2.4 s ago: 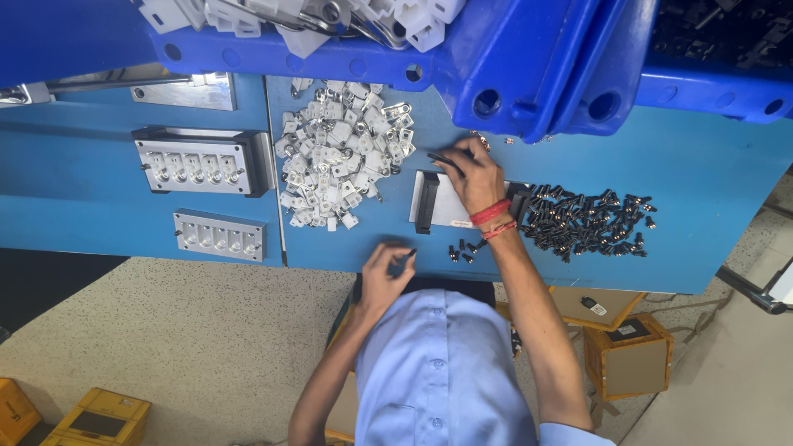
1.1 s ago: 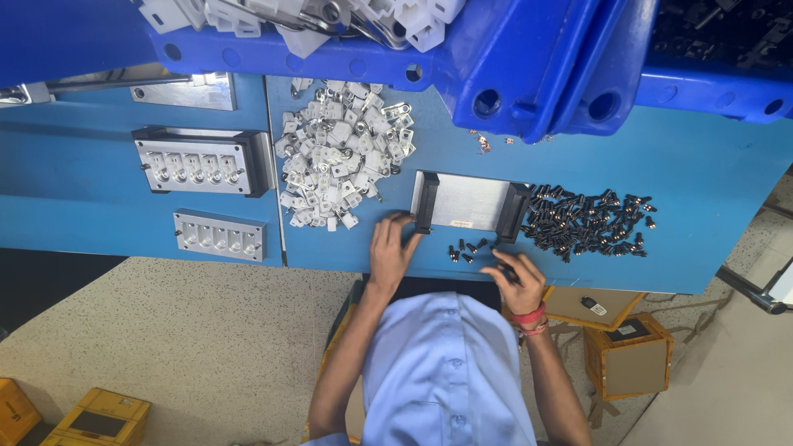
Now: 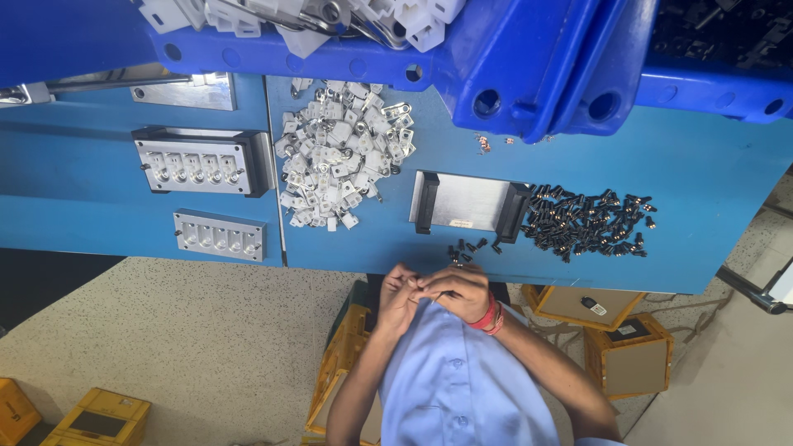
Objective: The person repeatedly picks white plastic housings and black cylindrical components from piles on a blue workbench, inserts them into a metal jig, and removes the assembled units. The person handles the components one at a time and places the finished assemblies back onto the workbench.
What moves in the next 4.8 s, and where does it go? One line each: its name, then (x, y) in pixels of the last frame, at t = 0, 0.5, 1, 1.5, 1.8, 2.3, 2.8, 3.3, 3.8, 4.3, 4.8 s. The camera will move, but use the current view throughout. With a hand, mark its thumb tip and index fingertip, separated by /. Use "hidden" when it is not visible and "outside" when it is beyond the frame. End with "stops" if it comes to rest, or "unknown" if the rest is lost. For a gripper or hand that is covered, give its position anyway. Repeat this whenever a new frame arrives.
five-slot metal jig plate: (219, 235) (219, 236) (425, 287) (480, 215) (475, 215) (475, 215) (475, 204) (473, 218) stops
black tweezers: (444, 294) (469, 278) (510, 287) (526, 285) (525, 283) (508, 286) (486, 267) (506, 275) (492, 284) (467, 301) (478, 298)
white plastic housing: hidden hidden hidden hidden hidden hidden hidden hidden hidden (435, 273) (449, 284)
left hand: (415, 276)/(413, 278) (233, 257)/(241, 216) (422, 318)/(446, 261) (480, 224)/(501, 169) (407, 166)/(415, 143) (416, 230)/(423, 207) (416, 155)/(437, 122) (402, 151)/(407, 117) (401, 241)/(397, 230) (433, 274)/(444, 258) (454, 290)/(463, 272)
right hand: (423, 294)/(428, 289) (457, 278)/(463, 271) (494, 283)/(503, 278) (509, 282)/(517, 272) (508, 280)/(516, 271) (495, 279)/(501, 274) (479, 268)/(479, 255) (492, 273)/(498, 264) (474, 280)/(479, 272) (454, 300)/(460, 290) (480, 312)/(480, 303)

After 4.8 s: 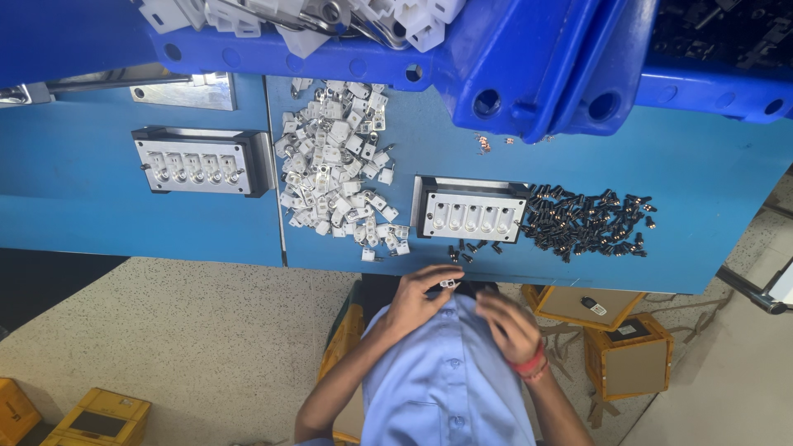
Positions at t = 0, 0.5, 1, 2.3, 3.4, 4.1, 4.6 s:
black tweezers: (477, 297) (488, 294) (499, 290) (463, 278) (493, 302) (475, 308) (479, 293)
white plastic housing: (449, 284) (449, 279) (443, 216) stops
white plastic housing: hidden hidden hidden (401, 209) (446, 266) (454, 283) (460, 284)
left hand: (453, 289)/(462, 272) (442, 283)/(458, 263) (440, 223)/(430, 191) (407, 209)/(396, 200) (442, 271)/(453, 250) (456, 290)/(466, 270) (460, 317)/(459, 265)
right hand: (479, 311)/(479, 302) (470, 319)/(469, 311) (497, 291)/(502, 284) (448, 276)/(454, 267) (468, 304)/(476, 290) (473, 329)/(474, 323) (456, 295)/(467, 272)

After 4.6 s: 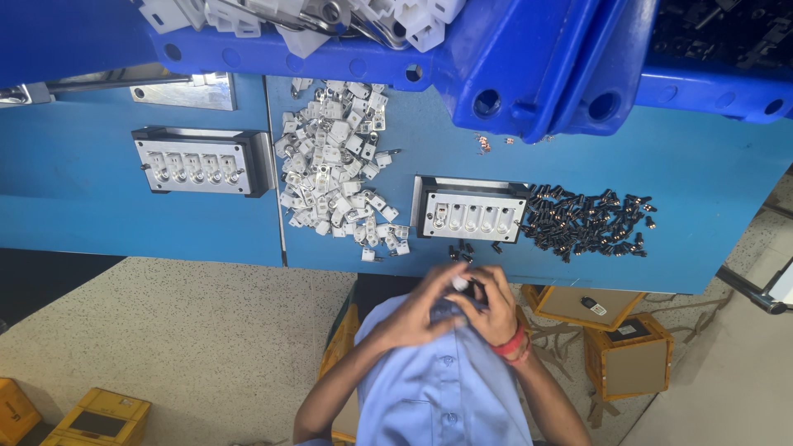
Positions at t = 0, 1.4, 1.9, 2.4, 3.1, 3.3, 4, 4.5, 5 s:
black tweezers: (478, 292) (472, 303) (474, 302) (476, 302) (490, 226) (494, 269) (483, 290) (489, 277) (496, 264)
white plastic housing: (460, 284) (457, 216) stops
white plastic housing: hidden (437, 281) (448, 284) (454, 287) (474, 217) stops
white plastic housing: hidden (406, 246) (406, 246) (406, 246) (405, 246) (418, 269) (454, 280) (443, 278) (446, 273)
left hand: (460, 316)/(458, 264) (432, 291)/(441, 275) (449, 292)/(461, 271) (454, 298)/(466, 269) (398, 259)/(406, 237) (414, 269)/(410, 260) (447, 282)/(456, 271) (449, 286)/(453, 269) (452, 296)/(461, 263)
right hand: (455, 294)/(467, 272) (453, 308)/(464, 294) (481, 313)/(477, 305) (472, 318)/(472, 307) (474, 235)/(487, 211) (477, 262)/(486, 252) (460, 294)/(473, 284) (478, 314)/(474, 307) (474, 312)/(475, 301)

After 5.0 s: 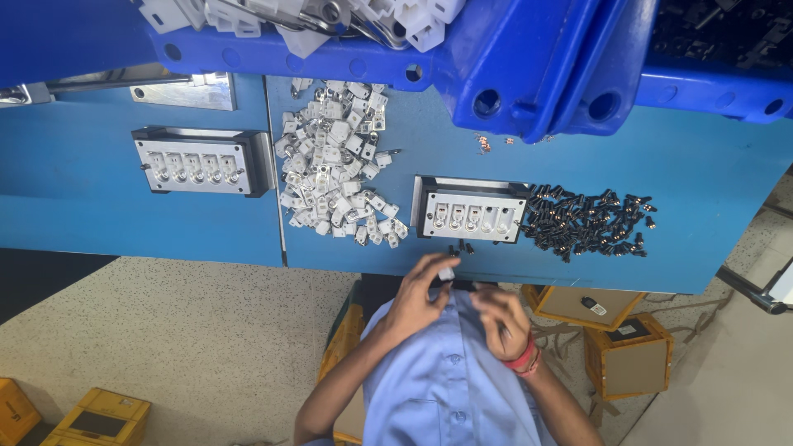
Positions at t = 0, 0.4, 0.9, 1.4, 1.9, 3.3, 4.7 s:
five-slot metal jig plate: (472, 217) (472, 217) (472, 217) (472, 217) (472, 217) (471, 217) (117, 178)
black tweezers: (496, 263) (502, 252) (517, 264) (479, 317) hidden (528, 231) (515, 257)
white plastic housing: (446, 273) (489, 235) (491, 218) (491, 218) (491, 218) (490, 218) hidden
white plastic housing: (400, 229) (400, 229) (425, 254) (454, 282) (459, 284) (506, 219) hidden
left hand: (452, 295)/(462, 263) (421, 253)/(418, 242) (422, 257)/(416, 244) (462, 293)/(466, 270) (458, 289)/(471, 271) (464, 235)/(464, 225) (120, 229)/(141, 217)
right hand: (475, 311)/(476, 300) (477, 247)/(491, 229) (503, 250)/(510, 245) (464, 313)/(477, 308) (493, 313)/(491, 303) (499, 239)/(523, 212) (518, 261)/(501, 245)

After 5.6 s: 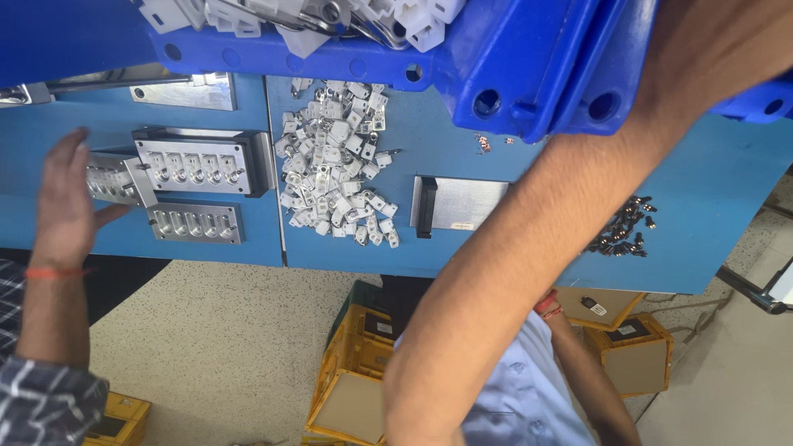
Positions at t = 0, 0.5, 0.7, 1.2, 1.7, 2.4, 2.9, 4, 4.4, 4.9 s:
five-slot metal jig plate: (195, 222) (195, 222) (195, 222) (195, 222) (195, 222) (200, 222) (477, 229) (473, 216) stops
black tweezers: hidden hidden (535, 286) (533, 279) (484, 306) (462, 291) (532, 290) (502, 299) (482, 297) (497, 298)
white plastic housing: hidden hidden hidden hidden hidden hidden hidden (433, 217) (454, 277) (469, 272)
left hand: (85, 166)/(93, 150) (596, 270)/(600, 268) (507, 265)/(482, 256) (457, 281)/(448, 252) (426, 287)/(428, 261) (239, 244)/(191, 197) (485, 265)/(465, 203) (414, 219)/(411, 217) (438, 287)/(439, 268) (473, 277)/(479, 259)
right hand: (513, 264)/(511, 252) (527, 271)/(529, 262) (525, 273)/(521, 264) (520, 272)/(515, 264) (486, 274)/(484, 267) (456, 268)/(461, 262) (523, 273)/(526, 266) (487, 284)/(486, 274) (453, 285)/(467, 282) (500, 316)/(502, 311)

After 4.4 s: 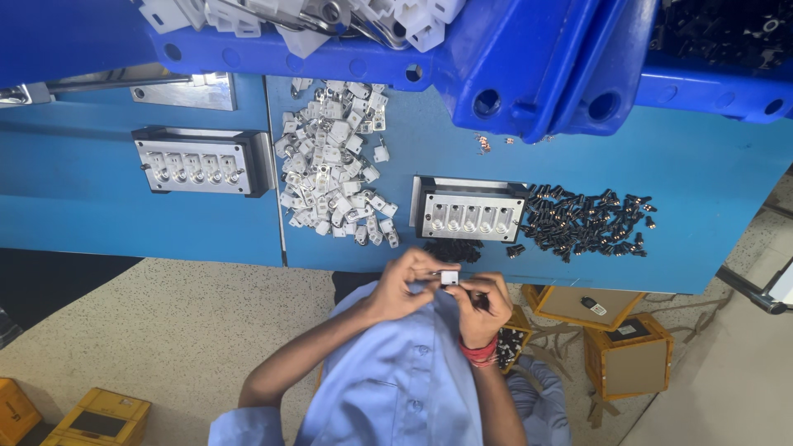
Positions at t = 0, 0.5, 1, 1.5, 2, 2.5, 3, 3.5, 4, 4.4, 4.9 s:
black tweezers: (478, 297) (494, 299) (497, 304) (520, 232) (529, 261) (505, 288) (499, 293) (527, 343) (496, 309) (502, 263) (555, 262)
white plastic housing: (450, 278) (465, 273) (460, 277) (506, 219) stops
white plastic housing: (393, 239) (393, 239) (393, 239) (391, 239) (419, 270) (474, 276) (466, 284) (475, 281) (468, 283) (490, 248) (487, 217)
left hand: (434, 287)/(435, 269) (469, 278)/(476, 260) (468, 292)/(473, 262) (397, 257)/(400, 238) (431, 271)/(415, 265) (479, 285)/(482, 263) (474, 294)/(479, 273) (476, 287)/(488, 269) (471, 294)/(483, 269) (439, 274)/(439, 246) (398, 235)/(393, 217)
right hand: (449, 285)/(463, 282) (497, 316)/(498, 312) (488, 313)/(485, 302) (492, 232)/(513, 211) (504, 268)/(510, 251) (488, 286)/(492, 276) (481, 287)/(495, 286) (506, 315)/(502, 310) (483, 316)/(484, 307) (479, 259)/(494, 241) (530, 253)/(538, 243)

